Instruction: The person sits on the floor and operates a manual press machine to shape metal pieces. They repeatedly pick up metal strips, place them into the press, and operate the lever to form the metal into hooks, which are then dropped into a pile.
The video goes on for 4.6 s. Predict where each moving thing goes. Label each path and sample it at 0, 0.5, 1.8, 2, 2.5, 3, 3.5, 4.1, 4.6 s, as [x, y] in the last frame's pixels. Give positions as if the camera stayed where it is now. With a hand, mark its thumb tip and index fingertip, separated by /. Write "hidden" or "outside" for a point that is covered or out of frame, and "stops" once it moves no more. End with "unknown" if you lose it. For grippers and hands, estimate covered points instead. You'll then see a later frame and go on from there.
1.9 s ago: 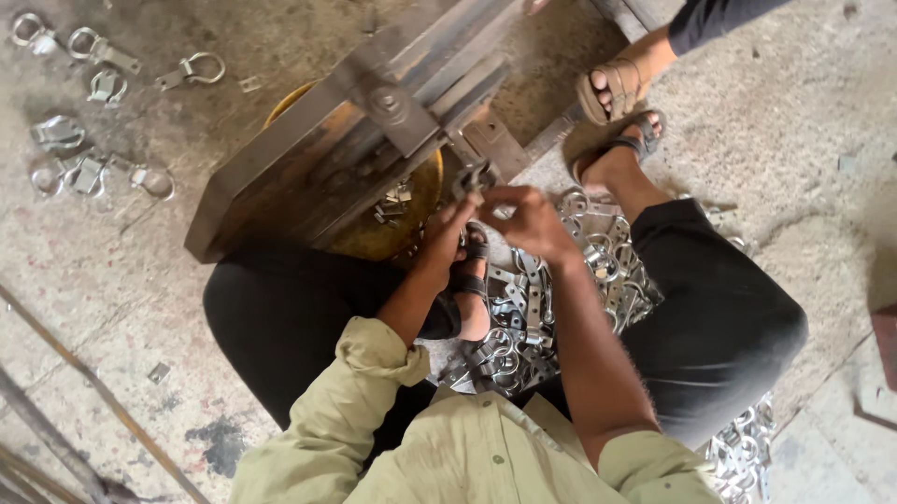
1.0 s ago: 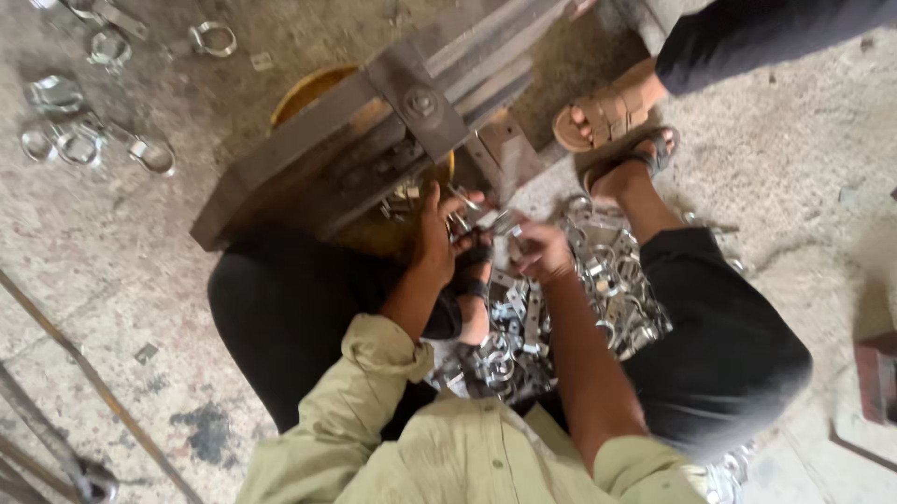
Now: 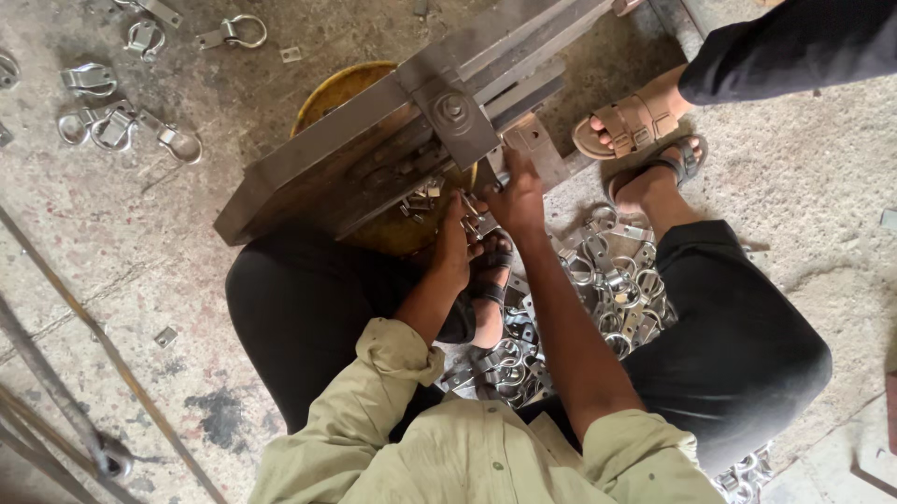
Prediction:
metal ring clamp with flat tail: [499, 171] [481, 171] [530, 152] [510, 143] [482, 165] [478, 168] [486, 168] [336, 109] [166, 41]
metal ring clamp with flat tail: hidden hidden hidden hidden hidden hidden hidden [481, 222] [562, 201]
metal ring clamp with flat tail: [472, 221] [469, 211] [467, 237] [469, 240] [471, 233] [471, 234] [473, 233] [454, 234] [477, 242]
left hand: [454, 193]/[480, 206] [472, 211]/[477, 219] [458, 216]/[472, 228] [462, 216]/[474, 229] [465, 214]/[477, 228] [463, 216]/[472, 227] [463, 213]/[476, 225] [503, 235]/[503, 232] [511, 241]/[515, 239]
right hand: [487, 183]/[504, 145] [472, 198]/[479, 156] [519, 176]/[533, 149] [500, 165]/[518, 135] [470, 179]/[483, 147] [464, 181]/[482, 150] [477, 182]/[487, 151] [527, 184]/[508, 172] [569, 195]/[554, 178]

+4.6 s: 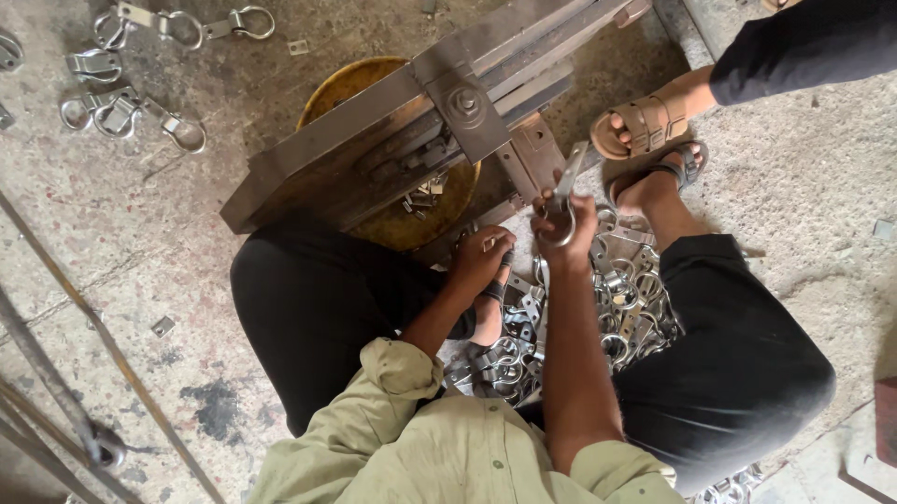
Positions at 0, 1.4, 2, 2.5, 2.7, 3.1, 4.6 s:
metal ring clamp with flat tail: [561, 200] [489, 190] [532, 150] [492, 158] [481, 165] [479, 171] [532, 174]
right hand: [568, 195]/[553, 178] [473, 211]/[488, 154] [510, 174]/[534, 146] [472, 176]/[491, 137] [468, 180]/[486, 141] [461, 183]/[480, 145] [530, 161]/[541, 156]

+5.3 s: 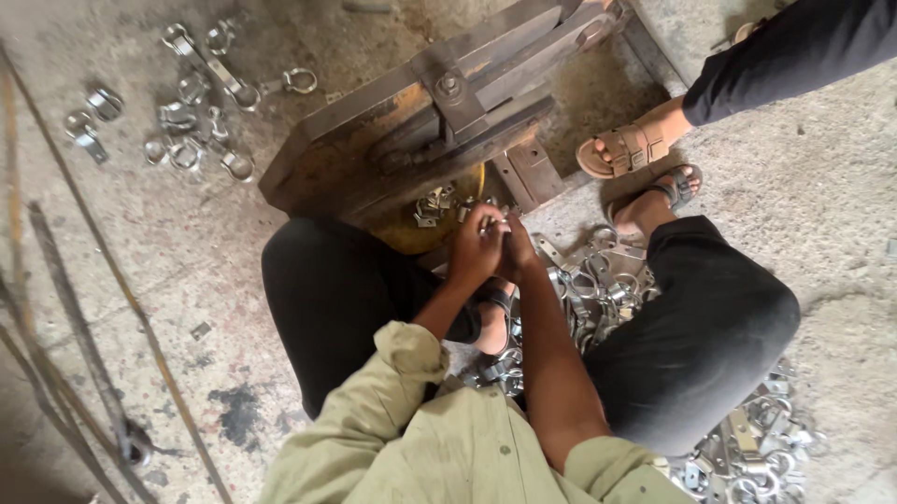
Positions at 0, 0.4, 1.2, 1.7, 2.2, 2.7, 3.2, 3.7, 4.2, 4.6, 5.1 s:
metal ring clamp with flat tail: [493, 218] [543, 213] [509, 173] [502, 200] [501, 199] [547, 159] [518, 166] [502, 175] [503, 175] [577, 160] [262, 42]
metal ring clamp with flat tail: [476, 217] [531, 238] [529, 258] [509, 248] [508, 249] [525, 255] [510, 248] [507, 251] [507, 243] [521, 245] [537, 217]
left hand: [502, 224]/[501, 219] [551, 231]/[546, 224] [544, 261]/[544, 258] [537, 262]/[543, 246] [534, 252]/[536, 245] [548, 255]/[540, 259] [543, 254]/[537, 257] [544, 255]/[537, 248] [545, 252]/[533, 245] [540, 249]/[532, 247] [541, 232]/[551, 225]
right hand: [513, 212]/[490, 224] [560, 186]/[541, 207] [509, 178]/[516, 167] [495, 194]/[503, 181] [489, 191]/[505, 175] [531, 177]/[553, 160] [501, 173]/[522, 153] [486, 181]/[503, 146] [488, 182]/[504, 149] [558, 159]/[581, 153] [571, 197]/[556, 214]

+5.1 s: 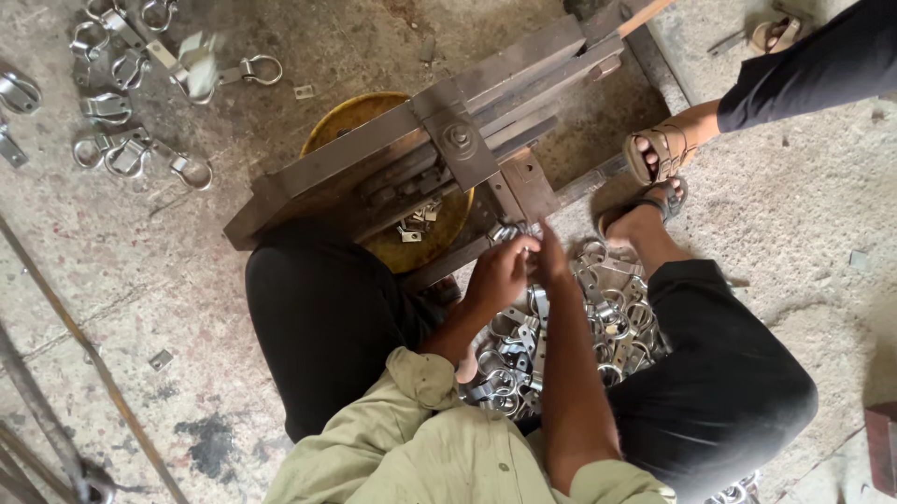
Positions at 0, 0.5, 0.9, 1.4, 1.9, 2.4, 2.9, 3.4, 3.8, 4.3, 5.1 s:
metal ring clamp with flat tail: [516, 235] [566, 190] [493, 193] [485, 205] [482, 205] [523, 164] [495, 181] [474, 194] [478, 192] [516, 182] [170, 190]
metal ring clamp with flat tail: hidden hidden hidden hidden [481, 272] [488, 274] [491, 276] [492, 274] [490, 274] [497, 276] [546, 200]
left hand: [522, 256]/[532, 250] [509, 241]/[511, 236] [500, 245]/[497, 237] [492, 263]/[488, 250] [511, 270]/[508, 268] [522, 279]/[520, 271] [526, 277]/[525, 270] [525, 273]/[526, 268] [525, 274]/[526, 271] [527, 285]/[525, 274] [540, 279]/[538, 259]
right hand: [550, 211]/[534, 228] [554, 203]/[552, 204] [479, 204]/[500, 176] [468, 220]/[489, 191] [466, 218]/[488, 189] [506, 183]/[529, 162] [476, 191]/[493, 163] [458, 205]/[475, 173] [461, 203]/[477, 171] [506, 197]/[519, 177] [536, 203]/[533, 192]

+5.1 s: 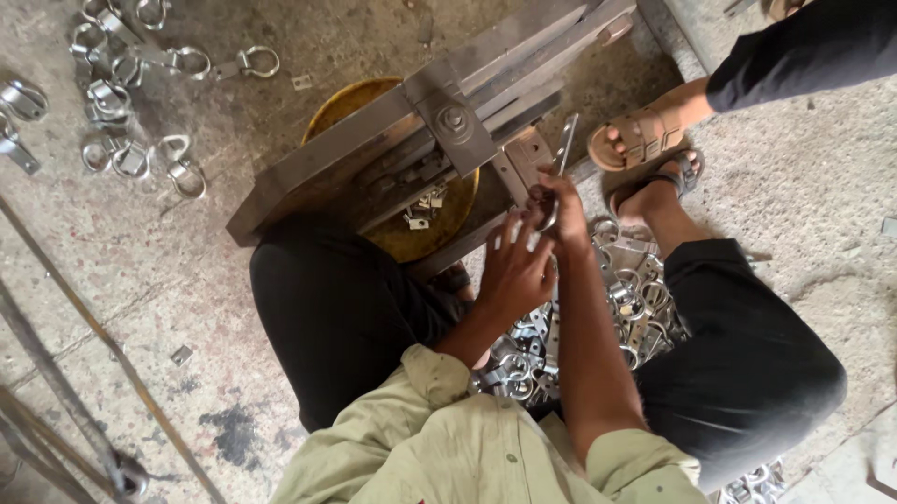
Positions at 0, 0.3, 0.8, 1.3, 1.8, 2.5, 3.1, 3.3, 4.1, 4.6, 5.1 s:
metal ring clamp with flat tail: [552, 182] [508, 167] [483, 198] [483, 195] [492, 194] [484, 178] [473, 180] [471, 179] [640, 107] [160, 109] [160, 109]
metal ring clamp with flat tail: hidden hidden hidden hidden hidden hidden hidden hidden [516, 309] [536, 205] [513, 135]
left hand: [546, 263]/[543, 243] [508, 291]/[503, 276] [522, 320]/[517, 308] [519, 316]/[518, 305] [521, 313]/[519, 305] [519, 316]/[519, 304] [519, 313]/[519, 299] [533, 309]/[534, 288] [522, 311]/[521, 301] [532, 214]/[541, 194] [514, 329]/[517, 301]
right hand: [542, 185]/[539, 174] [496, 192]/[518, 162] [466, 219]/[485, 166] [468, 218]/[486, 164] [480, 217]/[495, 187] [467, 189]/[482, 153] [463, 196]/[473, 156] [457, 191]/[467, 150] [609, 111]/[649, 84] [529, 224]/[531, 208] [503, 149]/[518, 138]

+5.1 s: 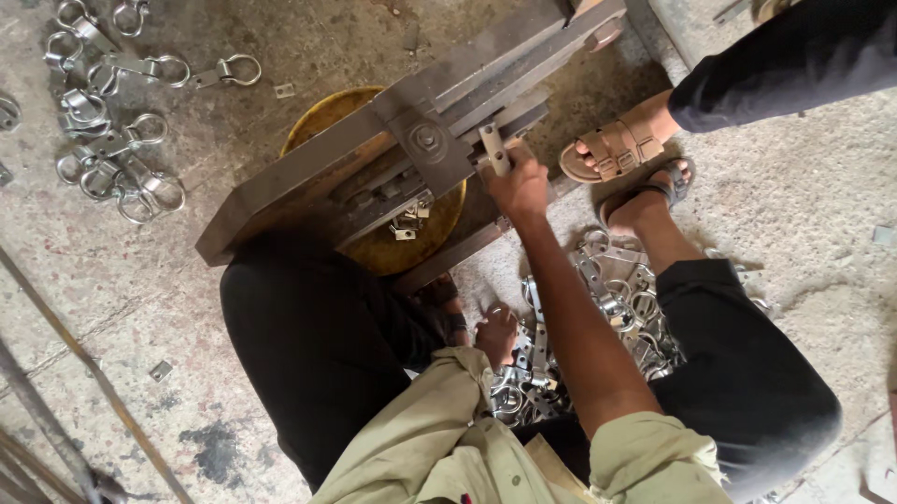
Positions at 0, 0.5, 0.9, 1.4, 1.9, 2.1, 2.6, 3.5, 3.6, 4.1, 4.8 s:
metal ring clamp with flat tail: [496, 154] [465, 192] [459, 181] [472, 215] [501, 187] [499, 176] [469, 189] [464, 188] [469, 191] [224, 51] [224, 51]
metal ring clamp with flat tail: hidden hidden hidden [483, 292] [476, 257] [476, 260] [446, 250] [445, 250] [446, 248] [488, 239] [475, 192]
left hand: [507, 345]/[510, 317] [537, 331]/[541, 306] [547, 308]/[537, 297] [460, 232]/[448, 228] [481, 245]/[479, 246] [484, 265]/[482, 258] [450, 255]/[453, 244] [460, 263]/[448, 243] [463, 263]/[449, 244] [503, 263]/[492, 229] [502, 295]/[501, 290]
right hand: [487, 169]/[502, 157] [443, 185]/[457, 174] [441, 187]/[459, 166] [458, 238]/[472, 190] [487, 206]/[509, 181] [484, 197]/[506, 171] [446, 197]/[468, 168] [452, 205]/[468, 170] [459, 206]/[475, 173] [495, 199]/[507, 146] [464, 198]/[478, 173]

